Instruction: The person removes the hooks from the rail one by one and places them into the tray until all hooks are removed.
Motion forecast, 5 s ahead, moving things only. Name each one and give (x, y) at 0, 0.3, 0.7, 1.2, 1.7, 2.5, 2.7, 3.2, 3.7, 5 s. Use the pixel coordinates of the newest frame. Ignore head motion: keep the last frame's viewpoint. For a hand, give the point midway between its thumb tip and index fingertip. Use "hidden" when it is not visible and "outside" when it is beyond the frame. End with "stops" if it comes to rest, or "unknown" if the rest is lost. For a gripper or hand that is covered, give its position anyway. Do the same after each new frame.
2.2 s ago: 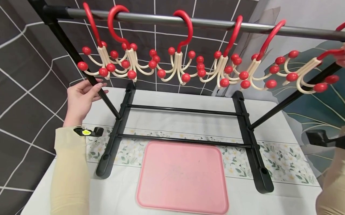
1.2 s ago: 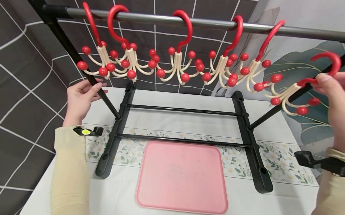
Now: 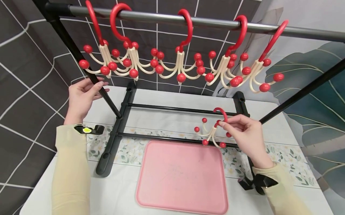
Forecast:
red and cream multi-prong hook: (213, 131) (200, 136) (184, 143) (166, 157) (161, 157) stops
right hand: (226, 123) (211, 129) (195, 137) (173, 156) (167, 158) (169, 153) (176, 146) (208, 123) (258, 95) (279, 42)

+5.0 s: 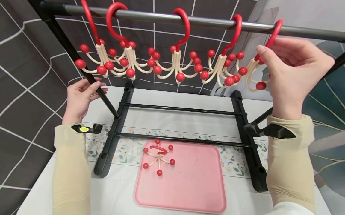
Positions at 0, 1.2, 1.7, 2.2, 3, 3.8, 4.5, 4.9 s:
red and cream multi-prong hook: (253, 66) (257, 63) (273, 59) (282, 67) (239, 109) (205, 142) (188, 160) (183, 159)
right hand: (274, 41) (299, 32) (319, 29) (327, 41) (263, 94) (217, 135) (197, 155) (194, 156)

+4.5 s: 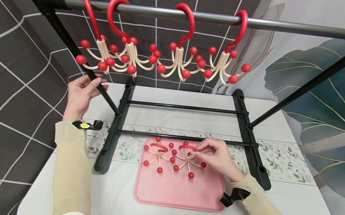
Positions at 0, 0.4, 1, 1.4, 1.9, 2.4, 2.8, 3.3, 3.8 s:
red and cream multi-prong hook: (189, 158) (184, 157) (181, 156) stops
right hand: (197, 153) (195, 155) (192, 154) (191, 152) (217, 121) (256, 74) (253, 39) (250, 34) unknown

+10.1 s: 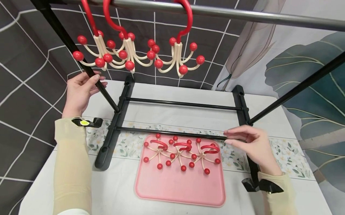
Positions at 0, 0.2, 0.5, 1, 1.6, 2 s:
right hand: (231, 137) (240, 123) (244, 98) (214, 46) (189, 25) unknown

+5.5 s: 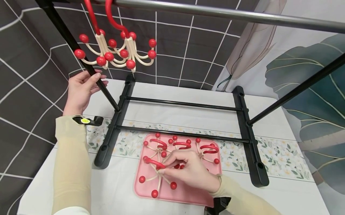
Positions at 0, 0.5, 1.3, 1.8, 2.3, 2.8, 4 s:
right hand: (164, 171) (162, 172) (160, 174) (160, 174) (170, 141) (159, 85) unknown

